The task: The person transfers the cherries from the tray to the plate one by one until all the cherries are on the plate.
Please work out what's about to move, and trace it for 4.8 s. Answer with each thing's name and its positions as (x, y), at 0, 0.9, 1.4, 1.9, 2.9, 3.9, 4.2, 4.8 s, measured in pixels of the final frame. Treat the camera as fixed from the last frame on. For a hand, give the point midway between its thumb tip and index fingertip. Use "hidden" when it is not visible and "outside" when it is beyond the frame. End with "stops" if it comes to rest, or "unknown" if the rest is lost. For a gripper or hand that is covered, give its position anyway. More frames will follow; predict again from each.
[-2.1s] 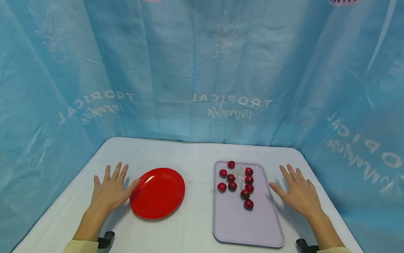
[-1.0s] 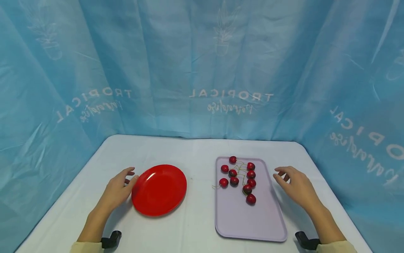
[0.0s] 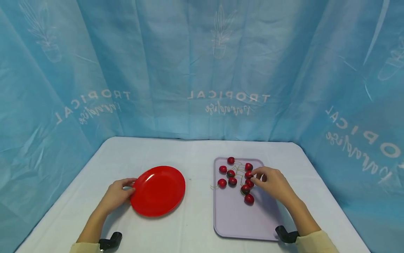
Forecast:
red cherry with stem: (249, 183) hidden hidden hidden hidden (231, 181) (228, 180) (223, 180)
right hand: (252, 178) (243, 184) (242, 186) (241, 187) (241, 182) (234, 175) (231, 174) (225, 173)

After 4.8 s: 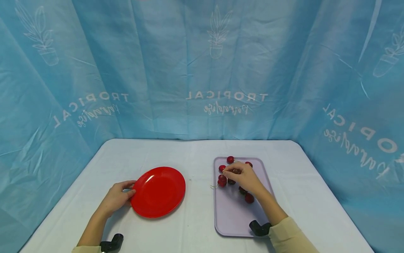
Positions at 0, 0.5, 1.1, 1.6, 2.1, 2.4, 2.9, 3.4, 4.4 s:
red cherry with stem: (222, 179) (217, 178) (211, 179) (206, 177) (201, 178) (197, 177) (190, 179) (183, 181) (166, 185)
right hand: (224, 173) (220, 172) (213, 172) (209, 170) (205, 171) (200, 170) (193, 172) (185, 174) (166, 178)

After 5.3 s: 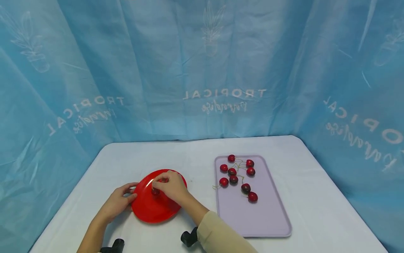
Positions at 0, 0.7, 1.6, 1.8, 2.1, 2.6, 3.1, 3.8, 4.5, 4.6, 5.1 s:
red cherry with stem: (155, 190) (146, 198) stops
right hand: (152, 184) (149, 189) (163, 183) (165, 184) (168, 184) (173, 185) (178, 184) (183, 184) (189, 184) (190, 184) (196, 184)

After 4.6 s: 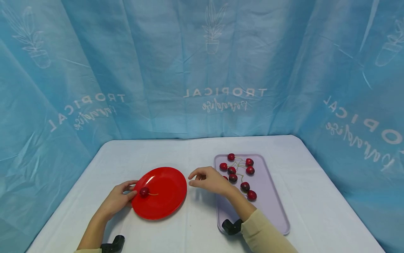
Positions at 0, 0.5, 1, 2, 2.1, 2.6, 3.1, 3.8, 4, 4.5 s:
right hand: (190, 182) (195, 182) (203, 179) (215, 176) (217, 176) (223, 176) (229, 178) (238, 184) (240, 185) (242, 189)

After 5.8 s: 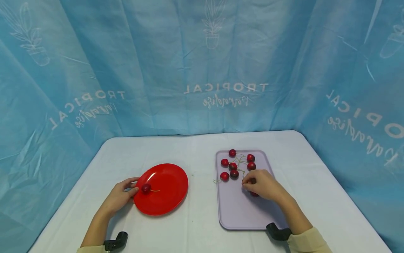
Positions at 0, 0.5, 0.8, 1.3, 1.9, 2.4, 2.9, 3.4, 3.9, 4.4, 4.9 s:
red cherry with stem: (254, 193) (247, 190) (241, 187) (231, 180) (226, 176) (223, 176) (219, 175) (213, 175) (208, 175) (202, 177) (196, 178)
right hand: (244, 186) (242, 183) (241, 182) (234, 176) (230, 172) (227, 172) (223, 170) (217, 170) (211, 170) (204, 171) (199, 172)

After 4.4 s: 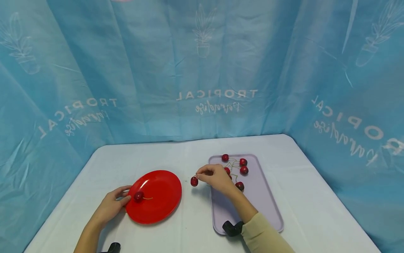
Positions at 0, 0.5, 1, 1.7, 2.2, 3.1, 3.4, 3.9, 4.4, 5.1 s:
red cherry with stem: (194, 181) (189, 183) (182, 185) (173, 189) (167, 188) (159, 188) (154, 190) (149, 192) (149, 192) (157, 195)
right hand: (197, 176) (191, 177) (184, 180) (174, 183) (167, 183) (158, 184) (153, 185) (148, 185) (151, 185) (165, 178)

